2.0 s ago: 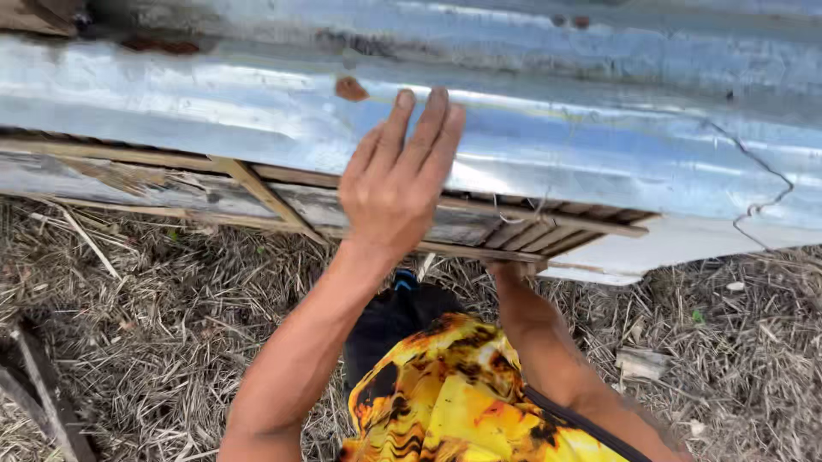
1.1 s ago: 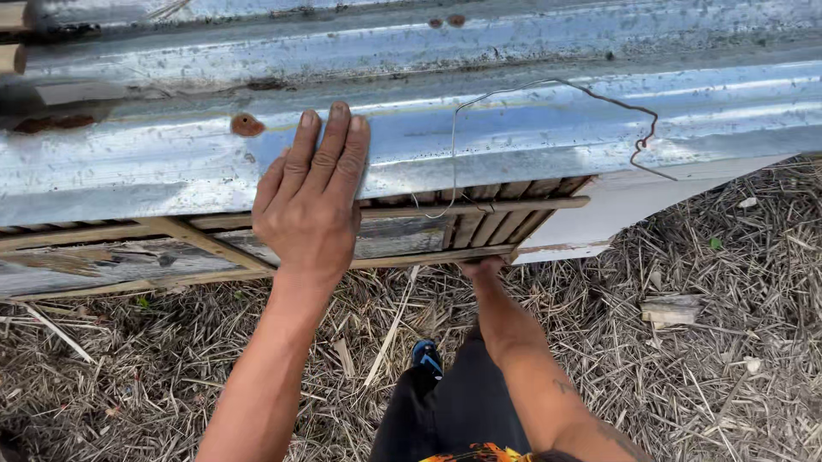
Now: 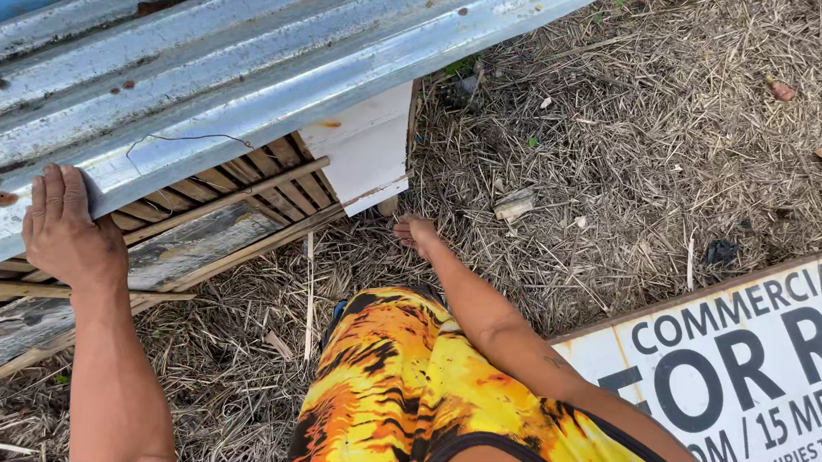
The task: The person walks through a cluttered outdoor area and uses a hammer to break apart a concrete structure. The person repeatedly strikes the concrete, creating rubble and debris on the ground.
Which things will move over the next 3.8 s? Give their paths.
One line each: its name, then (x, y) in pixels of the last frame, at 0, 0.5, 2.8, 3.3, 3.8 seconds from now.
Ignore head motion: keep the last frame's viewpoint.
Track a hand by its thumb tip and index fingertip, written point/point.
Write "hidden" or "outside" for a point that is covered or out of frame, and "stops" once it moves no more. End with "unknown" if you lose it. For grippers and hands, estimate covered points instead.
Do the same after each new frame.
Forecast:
left hand: (84, 210)/(73, 175) (68, 169)/(16, 124) unknown
right hand: (402, 209)/(392, 214) (352, 219)/(347, 225) (341, 234)/(335, 243) (333, 230)/(327, 240) (322, 226)/(314, 234)

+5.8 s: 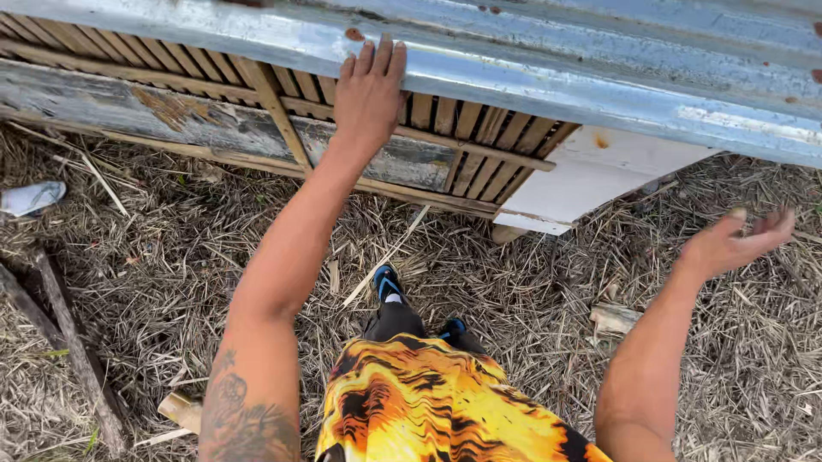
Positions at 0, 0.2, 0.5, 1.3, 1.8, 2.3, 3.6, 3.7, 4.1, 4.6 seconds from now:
left hand: (407, 85)/(407, 29) (456, 129)/(460, 73) (433, 225)/(431, 190) (373, 346)/(367, 342) (371, 366)/(367, 360) (348, 367)/(347, 360) (390, 379)/(388, 371) (401, 378)/(398, 370) (513, 375)/(510, 365) (550, 370)/(542, 362)
right hand: (739, 209)/(800, 203) (786, 163)/outside (775, 201)/outside (542, 340)/(532, 340) (495, 298)/(488, 295) (481, 332)/(477, 331) (513, 395)/(507, 391) (523, 400)/(516, 395) outside/(603, 455) outside

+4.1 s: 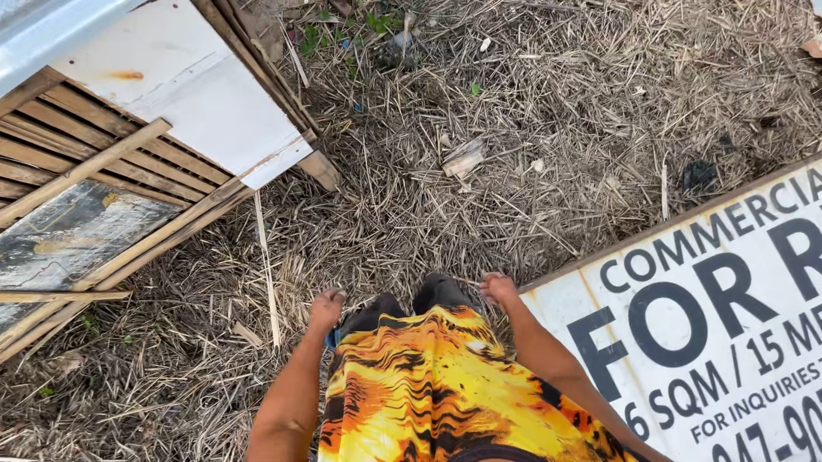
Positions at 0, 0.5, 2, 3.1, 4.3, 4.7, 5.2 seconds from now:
left hand: (348, 283)/(348, 276) (378, 251)/(376, 249) (578, 26)/(566, 32) outside outside outside outside
right hand: (480, 265)/(474, 269) (532, 246)/(523, 247) (726, 21)/(710, 32) outside outside outside outside

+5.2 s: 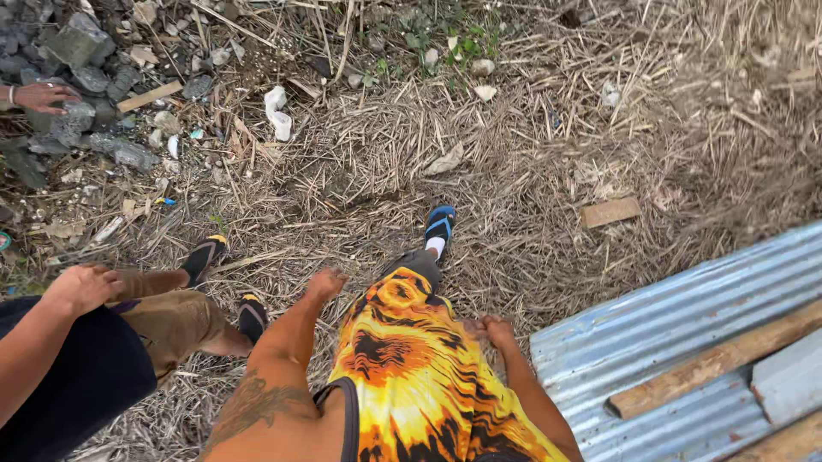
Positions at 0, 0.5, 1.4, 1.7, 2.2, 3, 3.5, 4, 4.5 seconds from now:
left hand: (356, 269)/(350, 266) (432, 151)/(426, 150) (505, 159)/(496, 163) (517, 155)/(507, 161) (518, 120)/(506, 127) (508, 95)/(503, 103) outside outside outside
right hand: (479, 302)/(471, 306) (569, 171)/(560, 174) (645, 76)/(635, 85) (622, 73)/(614, 83) (640, 62)/(631, 73) (606, 30)/(606, 44) outside outside outside

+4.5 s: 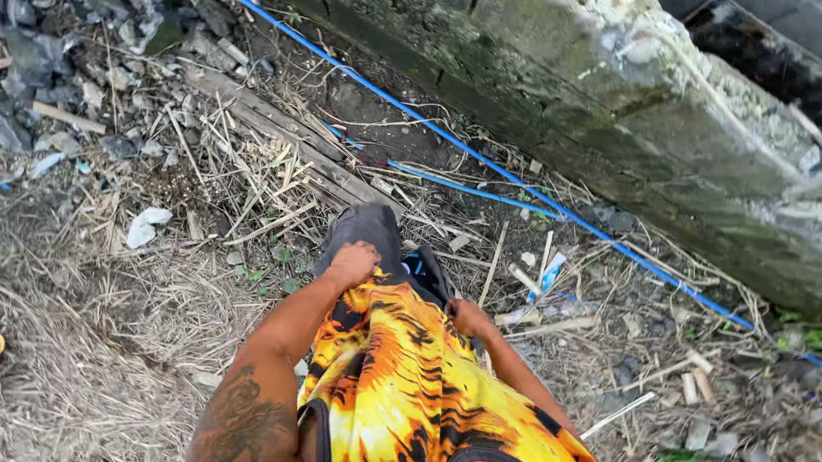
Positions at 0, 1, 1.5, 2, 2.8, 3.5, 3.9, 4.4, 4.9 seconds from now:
left hand: (374, 272)/(377, 263) (308, 143)/(322, 151) outside outside outside outside outside unknown
right hand: (437, 314)/(441, 309) (387, 186)/(387, 182) outside outside outside outside unknown

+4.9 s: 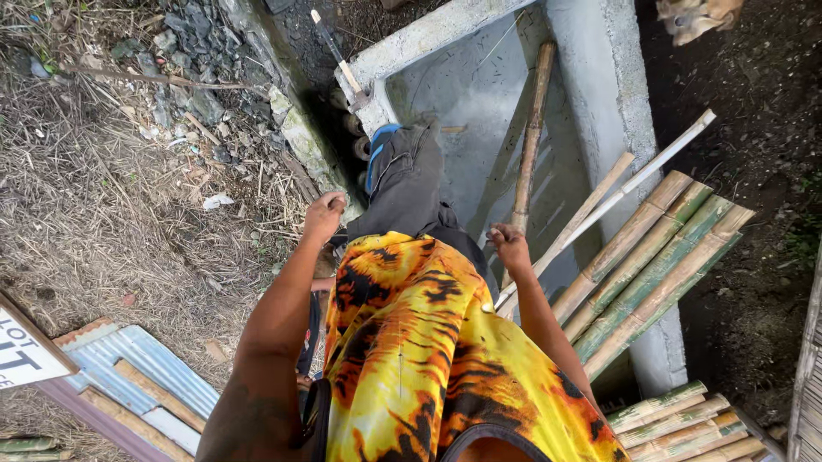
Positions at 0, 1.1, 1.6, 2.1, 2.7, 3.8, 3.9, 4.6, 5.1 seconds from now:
claw hammer with wooden handle and black grip: (343, 65) (343, 65) (343, 65) (343, 65) (343, 65) (339, 97) (342, 98) (297, 104) (325, 103)
left hand: (343, 196)/(345, 191) outside (444, 68)/(445, 73) (430, 76)/(433, 76) (307, 13)/(306, 15) (299, 91)/(299, 83) (305, 90)/(303, 86) (324, 112)/(320, 116) (331, 89)/(320, 116)
right hand: (492, 227)/(489, 223) outside outside outside outside (315, 83)/(307, 94) (324, 82)/(316, 97) (300, 86)/(291, 85) (308, 90)/(296, 86)

